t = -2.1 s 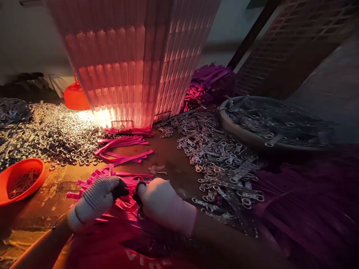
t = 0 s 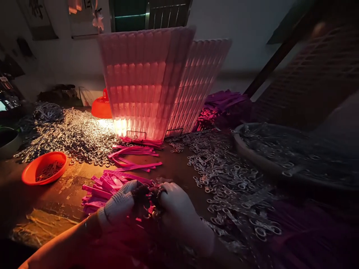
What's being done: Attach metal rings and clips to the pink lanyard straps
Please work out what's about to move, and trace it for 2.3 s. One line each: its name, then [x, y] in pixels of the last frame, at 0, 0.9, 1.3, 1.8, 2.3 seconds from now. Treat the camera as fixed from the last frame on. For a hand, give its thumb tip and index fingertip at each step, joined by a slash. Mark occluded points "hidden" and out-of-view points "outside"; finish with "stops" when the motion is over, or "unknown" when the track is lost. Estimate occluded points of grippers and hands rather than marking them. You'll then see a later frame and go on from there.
pink lanyard strap: [140, 167] [140, 167] [144, 157] [142, 186] [132, 199]
metal clip: [153, 193] [181, 173] [179, 177] [149, 185] [147, 194]
left hand: [149, 190]/[149, 202] [163, 164]/[163, 166] [163, 160]/[160, 161] [149, 182]/[142, 190] [143, 198]/[144, 205]
right hand: [159, 203]/[157, 202] [180, 174]/[175, 176] [180, 183]/[172, 177] [157, 193]/[154, 195] [159, 207]/[151, 199]

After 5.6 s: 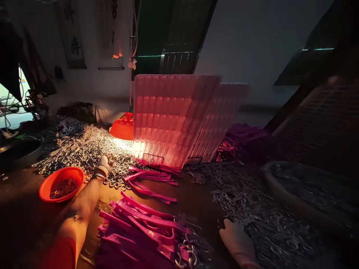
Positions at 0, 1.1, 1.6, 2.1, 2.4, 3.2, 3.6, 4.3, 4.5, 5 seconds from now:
pink lanyard strap: [151, 194] [151, 194] [151, 194] [151, 194] [151, 194] [153, 191] [157, 224] [160, 227] [160, 225] [175, 225]
metal clip: [224, 222] [166, 198] [161, 197] [177, 222] [179, 220] [193, 208] [173, 210] [175, 236] [170, 238] hidden
handful of metal rings: hidden [126, 194] [150, 208] hidden hidden hidden hidden hidden hidden [146, 211]
right hand: [226, 229]/[220, 230] [170, 204]/[160, 197] [168, 204]/[157, 191] [187, 229]/[180, 229] [189, 233]/[187, 234] [197, 212]/[187, 205] [183, 223]/[178, 221] [182, 242]/[178, 236] [177, 243]/[175, 241] [218, 220]/[214, 218]

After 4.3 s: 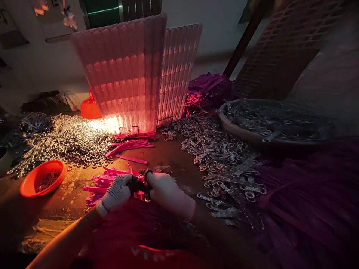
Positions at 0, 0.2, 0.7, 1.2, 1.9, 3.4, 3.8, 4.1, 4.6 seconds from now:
pink lanyard strap: [132, 183] [133, 182] [142, 178] hidden hidden hidden hidden hidden hidden
pink lanyard strap: [132, 159] [132, 159] [132, 159] [132, 159] [132, 159] [125, 163] [138, 173] [139, 191] [140, 194]
metal clip: hidden hidden hidden [203, 157] [140, 173] [161, 159] [150, 165] [146, 175] [145, 183]
handful of metal rings: hidden hidden [118, 176] [129, 184] [128, 189] hidden hidden hidden hidden
left hand: [137, 183]/[139, 189] [138, 185]/[139, 192] [123, 170]/[125, 165] [135, 176]/[142, 171] [135, 178]/[138, 182] [146, 169]/[147, 167] [140, 163]/[143, 169] [142, 180]/[142, 183] [139, 183]/[144, 187]
right hand: [149, 187]/[147, 184] [146, 189]/[145, 188] [179, 163]/[177, 163] [203, 158]/[199, 161] [142, 174]/[137, 166] [162, 159]/[158, 158] [158, 169]/[149, 165] [156, 177]/[151, 178] [154, 183]/[151, 181]

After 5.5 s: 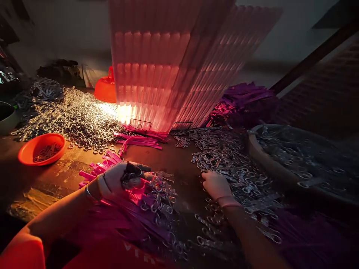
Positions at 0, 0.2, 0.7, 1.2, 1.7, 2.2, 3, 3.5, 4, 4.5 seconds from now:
pink lanyard strap: hidden hidden hidden hidden [124, 140] [133, 134] [133, 150] [138, 122] [147, 177] [138, 184]
metal clip: [203, 176] [185, 171] [144, 180] [141, 174] hidden hidden [140, 164] [164, 166] [162, 172] [147, 174]
handful of metal rings: [131, 178] [134, 182] [129, 192] [128, 179] hidden hidden hidden hidden hidden hidden
left hand: [139, 169]/[149, 169] [141, 175]/[148, 171] [146, 179]/[144, 188] [137, 167]/[133, 174] [135, 164]/[136, 170] [132, 159]/[132, 168] [136, 155]/[132, 160] [135, 131]/[135, 129] [152, 171]/[156, 174] [146, 166]/[140, 177]
right hand: [208, 180]/[201, 182] [190, 177]/[180, 168] [153, 182]/[146, 179] [146, 178]/[144, 177] [133, 149]/[131, 147] [137, 146]/[137, 151] [138, 166]/[141, 171] [163, 167]/[160, 163] [165, 178]/[158, 169] unknown

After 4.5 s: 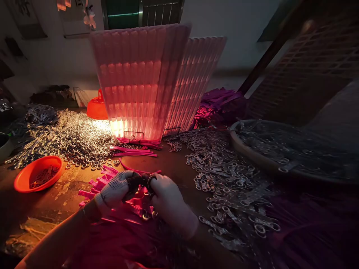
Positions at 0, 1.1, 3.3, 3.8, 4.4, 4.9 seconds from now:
pink lanyard strap: [128, 167] [128, 167] [128, 167] [128, 167] [137, 165] [131, 181]
metal clip: hidden hidden [140, 181] [154, 164] [165, 170] [139, 175]
left hand: [143, 176]/[139, 187] [141, 185]/[139, 194] [132, 184]/[134, 178] [156, 159]/[156, 160] [161, 164]/[159, 167] [138, 170]/[134, 181]

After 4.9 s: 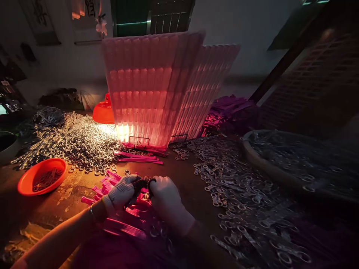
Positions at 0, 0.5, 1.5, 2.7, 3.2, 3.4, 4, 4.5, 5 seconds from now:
metal clip: hidden hidden [195, 175] [147, 184] [150, 194] [151, 191] [155, 179] [167, 192] [138, 201]
handful of metal rings: hidden hidden [107, 163] hidden [139, 199] [139, 196] [121, 164] [112, 149] [117, 188]
left hand: [145, 180]/[140, 190] [143, 186]/[140, 194] [109, 159]/[113, 156] unknown
right hand: [157, 189]/[152, 190] [153, 192]/[149, 187] [190, 178]/[192, 177] [149, 193]/[142, 178] [158, 195]/[147, 186] [157, 197]/[146, 182] [156, 183]/[154, 186] [169, 198]/[161, 189] [136, 203]/[132, 204]

